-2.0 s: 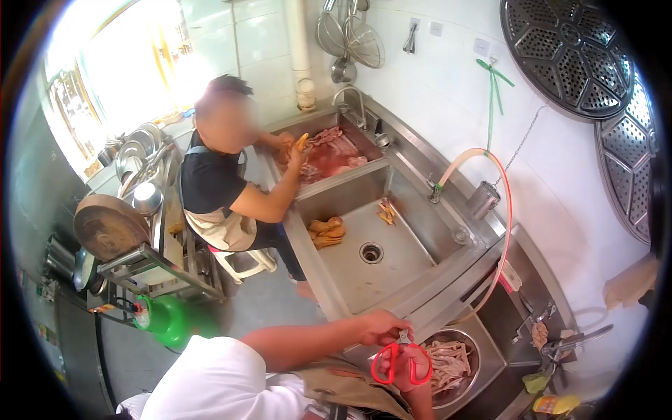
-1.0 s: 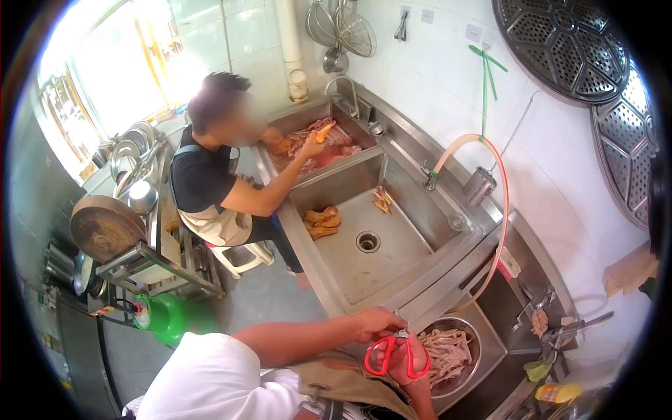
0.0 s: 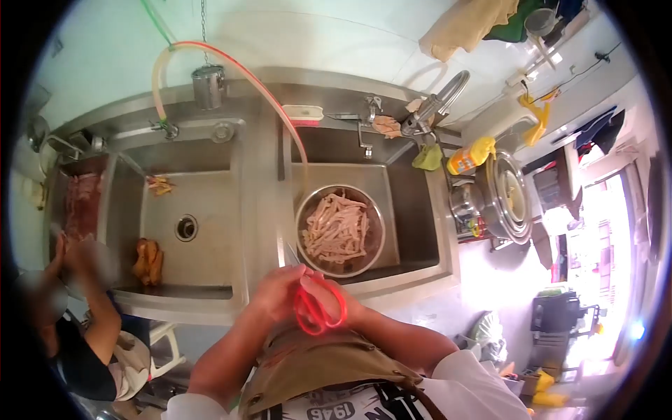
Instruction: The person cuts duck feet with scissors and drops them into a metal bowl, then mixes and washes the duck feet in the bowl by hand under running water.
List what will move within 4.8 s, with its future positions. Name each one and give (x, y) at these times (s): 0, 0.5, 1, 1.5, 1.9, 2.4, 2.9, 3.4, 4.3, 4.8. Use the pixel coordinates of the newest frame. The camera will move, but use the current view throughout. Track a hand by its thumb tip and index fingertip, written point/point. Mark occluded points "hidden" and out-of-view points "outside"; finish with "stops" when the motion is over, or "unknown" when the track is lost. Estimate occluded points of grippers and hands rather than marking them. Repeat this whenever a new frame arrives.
red-handled scissors: (315, 298) (330, 298) (385, 289) (339, 256) (356, 236) (363, 192) (366, 176) (365, 174) (363, 176) (360, 178)
left hand: (299, 266)/(312, 273) (306, 270)/(319, 275) (349, 277)/(354, 276) (323, 246)/(330, 246) (344, 223)/(348, 228) (358, 179)/(358, 183) (361, 165)/(361, 171) (361, 162)/(360, 169) (343, 161)/(347, 174) (358, 169)/(359, 175)
right hand: (305, 279)/(303, 306) (321, 281)/(310, 298) (394, 267)/(390, 306) (364, 219)/(364, 220) (376, 224)/(378, 209) (360, 151)/(359, 142) (371, 107)/(377, 106) (382, 139)/(383, 138) (381, 173)/(375, 174) (374, 173)/(370, 176)

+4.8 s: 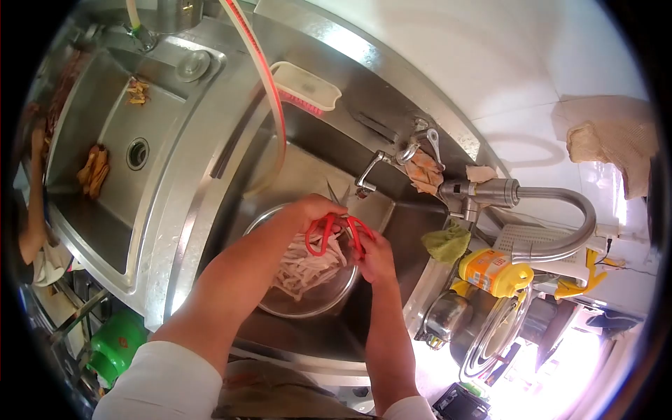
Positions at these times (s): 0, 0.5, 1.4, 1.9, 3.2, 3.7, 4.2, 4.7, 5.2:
red-handled scissors: (339, 223) (342, 228) (309, 235) (298, 239) (302, 281) (281, 333) (287, 346) (349, 366) (406, 374)
left hand: (345, 210)/(343, 216) (347, 200)/(348, 205) (312, 210)/(313, 217) (307, 218)/(304, 229) (311, 257)/(308, 264) (291, 297)/(290, 304) (281, 307)/(281, 314) (268, 319)/(264, 330) (277, 326)/(270, 332)
right hand: (361, 231)/(354, 229) (362, 238)/(355, 234) (360, 213)/(360, 209) (341, 193)/(336, 191) (317, 291)/(331, 275) (280, 355)/(288, 316) (290, 381)/(288, 364) (339, 378)/(345, 359) (390, 380)/(412, 376)

